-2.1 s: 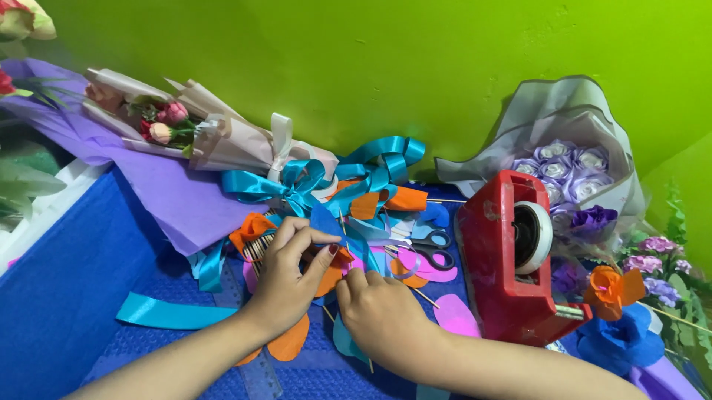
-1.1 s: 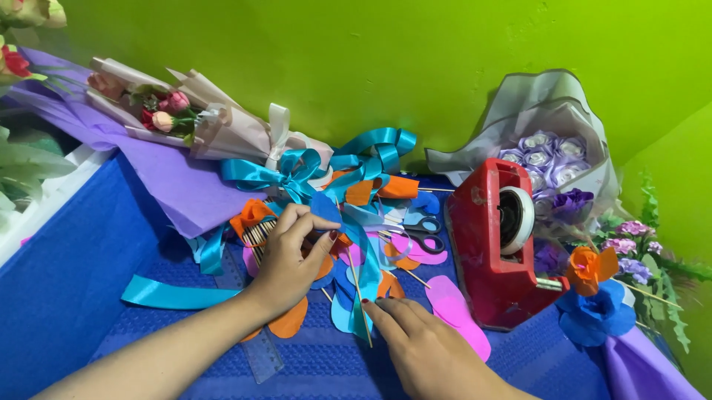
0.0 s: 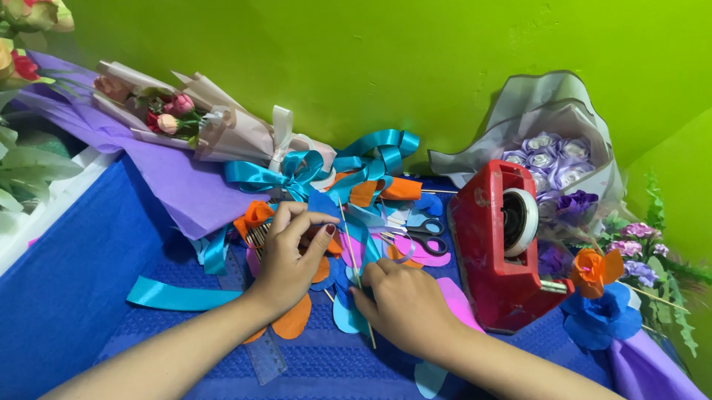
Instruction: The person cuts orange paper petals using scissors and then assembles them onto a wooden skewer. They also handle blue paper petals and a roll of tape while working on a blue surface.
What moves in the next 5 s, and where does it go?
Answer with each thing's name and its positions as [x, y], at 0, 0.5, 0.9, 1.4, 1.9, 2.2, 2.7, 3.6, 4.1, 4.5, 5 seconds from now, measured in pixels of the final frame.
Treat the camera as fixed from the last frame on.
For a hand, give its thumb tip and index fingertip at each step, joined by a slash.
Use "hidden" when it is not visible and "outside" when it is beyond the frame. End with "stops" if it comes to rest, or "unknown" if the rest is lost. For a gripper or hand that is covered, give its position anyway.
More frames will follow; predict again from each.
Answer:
wooden skewer: [357, 273] [371, 260] [356, 268] [373, 238] [369, 250] [358, 267] [357, 281] hidden hidden hidden [357, 262]
dark blue paper petal: [323, 208] [305, 218] [318, 213] [322, 210] [322, 209] [320, 201] [322, 209] [326, 214] [326, 216] [324, 214] [315, 208]
left hand: [328, 227]/[337, 221] [315, 215]/[317, 211] [311, 216]/[314, 210] [300, 206]/[300, 202] [311, 220]/[313, 192] [310, 222]/[307, 188] [312, 222]/[312, 195] [310, 222]/[319, 197] [311, 220]/[317, 196] [310, 220]/[314, 194] [306, 219]/[310, 189]
right hand: [354, 291]/[374, 286] [373, 276]/[380, 285] [361, 284]/[365, 284] [383, 276]/[371, 260] [387, 299]/[370, 282] [375, 314]/[362, 302] [385, 337]/[364, 293] unknown

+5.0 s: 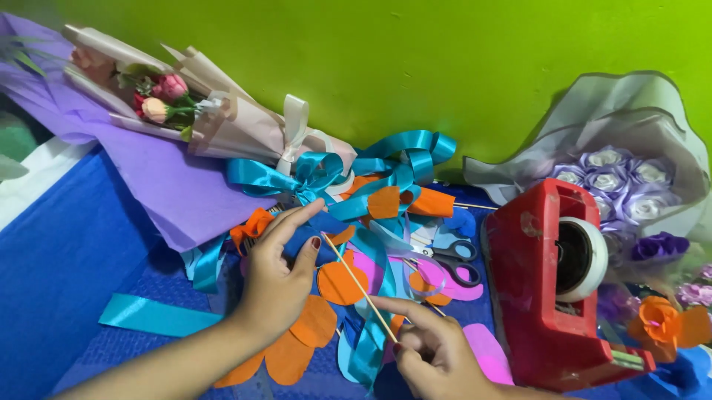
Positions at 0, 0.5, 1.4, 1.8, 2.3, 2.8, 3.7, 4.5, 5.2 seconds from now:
wooden skewer: [373, 308] [375, 318] [378, 308] [377, 309] [384, 305] [408, 301] [395, 293] [366, 315] [368, 310]
dark blue paper petal: [326, 226] [328, 234] [331, 229] [331, 233] [329, 228] [336, 238] [334, 256] [408, 257] [392, 270]
left hand: [314, 238]/[322, 202] [314, 248]/[330, 211] [313, 245]/[326, 207] [314, 246]/[327, 209] [311, 246]/[325, 207] [320, 244]/[329, 213] [334, 250]/[332, 245] [326, 237]/[346, 243] [311, 255]/[322, 250]
right hand: [405, 347]/[371, 296] [400, 353]/[363, 302] [401, 338]/[367, 291] [400, 345]/[367, 296] [404, 333]/[370, 287] [420, 309]/[395, 266] [390, 312]/[379, 302] [425, 281]/[414, 285] [434, 274]/[441, 257]

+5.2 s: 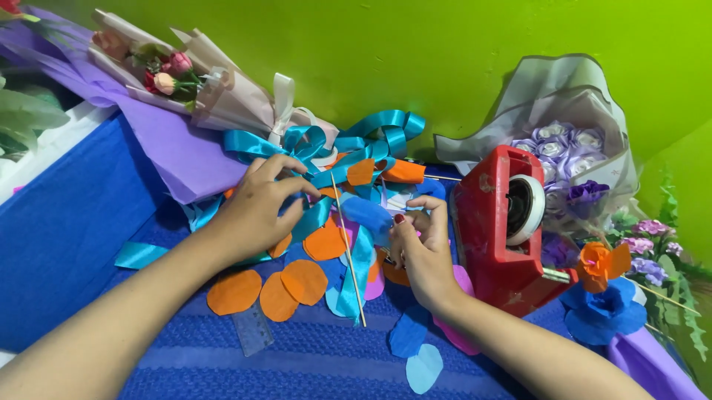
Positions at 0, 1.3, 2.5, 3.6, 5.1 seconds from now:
wooden skewer: [348, 250] [362, 205] [365, 215] [355, 218] [393, 228]
dark blue paper petal: [367, 217] [382, 212] [397, 247] stops
dark blue paper petal: hidden [317, 213] [349, 242] stops
orange paper petal: [325, 242] [332, 231] hidden [309, 203] [314, 232]
left hand: [298, 204]/[308, 200] [329, 223]/[328, 214] [316, 221]/[343, 216] [292, 189]/[307, 170] [304, 206]/[323, 227]
right hand: [403, 220]/[408, 206] [355, 265]/[356, 257] [376, 249]/[372, 221] [385, 259]/[364, 269] [401, 249]/[374, 222]

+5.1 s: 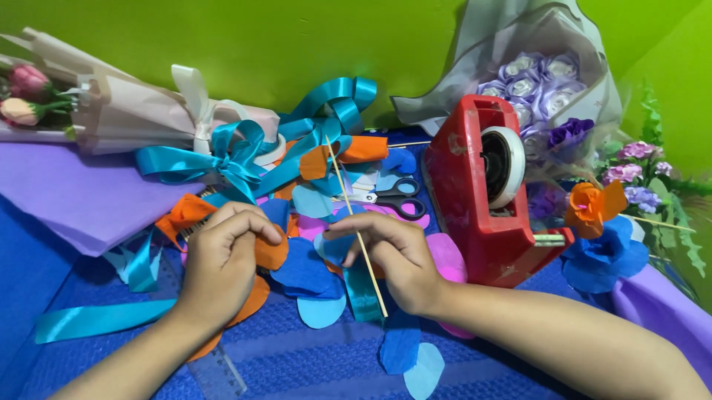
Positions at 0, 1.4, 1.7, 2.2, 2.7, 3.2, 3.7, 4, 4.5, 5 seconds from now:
wooden skewer: [356, 228] [328, 285] [335, 229] [356, 176] [366, 159] [363, 178] [363, 180] [347, 191] [326, 219] [329, 220]
orange paper petal: [268, 249] [257, 207] [233, 193] [238, 191] [266, 222] [287, 260] stops
light blue paper petal: [311, 201] [311, 201] [311, 201] [311, 201] [311, 201] [311, 201] [316, 241] [289, 203] [245, 196] [229, 192]
left hand: [249, 222]/[276, 242] [253, 214]/[258, 188] [237, 210]/[218, 171] [231, 205]/[227, 175] [270, 231]/[257, 180] [275, 235]/[293, 209] [309, 236]/[307, 228] [287, 199]/[288, 203] [251, 194]/[251, 188] [238, 192]/[233, 164]
right hand: [370, 249]/[332, 226] [376, 375]/[305, 282] [330, 286]/[318, 257] [377, 240]/[350, 226] [392, 218]/[375, 196] [383, 221]/[369, 178] [384, 217]/[367, 176] [378, 231]/[352, 194] [372, 246]/[333, 219] [371, 240]/[335, 219]

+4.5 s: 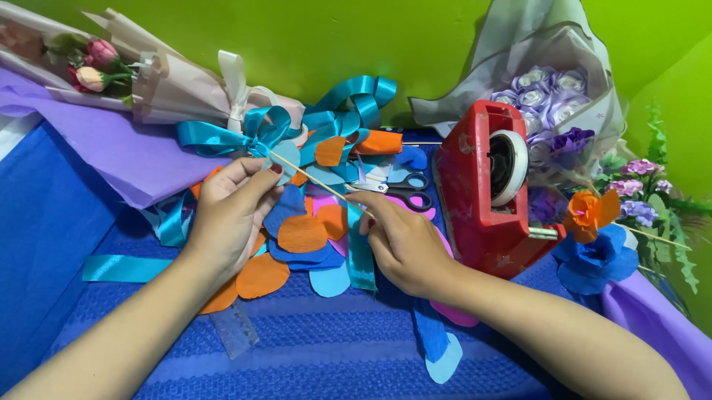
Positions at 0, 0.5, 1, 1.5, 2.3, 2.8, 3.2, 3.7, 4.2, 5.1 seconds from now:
wooden skewer: [343, 197] [346, 197] [347, 197] [350, 197] [353, 207] [354, 202] [360, 201] stops
light blue paper petal: [283, 160] [270, 157] [267, 155] [270, 157] [281, 163] [275, 158] [281, 161] [290, 172] [292, 174] [291, 168]
left hand: [280, 167]/[280, 163] [269, 164]/[266, 141] [268, 171]/[276, 140] [266, 174]/[278, 144] [273, 182]/[289, 157] [263, 174]/[280, 149] [273, 173]/[286, 148] [284, 191]/[293, 157] [285, 195]/[296, 160] [294, 193]/[296, 169]
right hand: [382, 225]/[349, 197] [382, 219]/[352, 197] [386, 214]/[355, 199] [385, 211]/[356, 199] [386, 218]/[353, 203] [379, 213]/[354, 202] [383, 211]/[356, 198] [377, 207]/[359, 201] stops

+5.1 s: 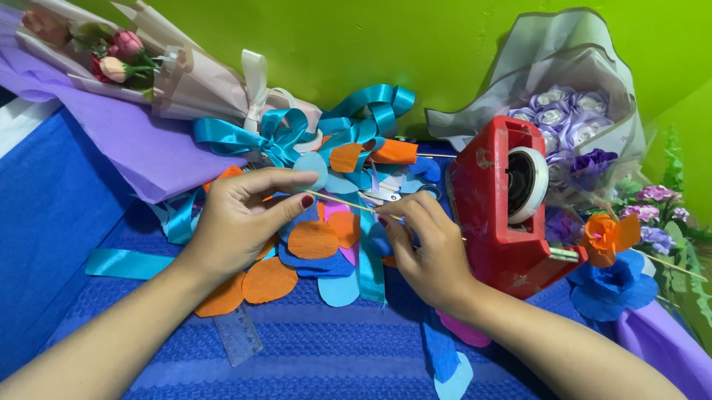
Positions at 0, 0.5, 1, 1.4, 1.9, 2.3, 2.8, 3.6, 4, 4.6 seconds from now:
light blue paper petal: [310, 172] [312, 180] [309, 181] [309, 188] [300, 197] [307, 203] [310, 211] [314, 219] stops
left hand: [311, 199]/[314, 174] [313, 202]/[318, 179] [313, 203]/[319, 178] [321, 216]/[324, 187] [317, 197]/[329, 187] [316, 203]/[327, 196] [315, 202]/[324, 192] [320, 204]/[333, 197] stops

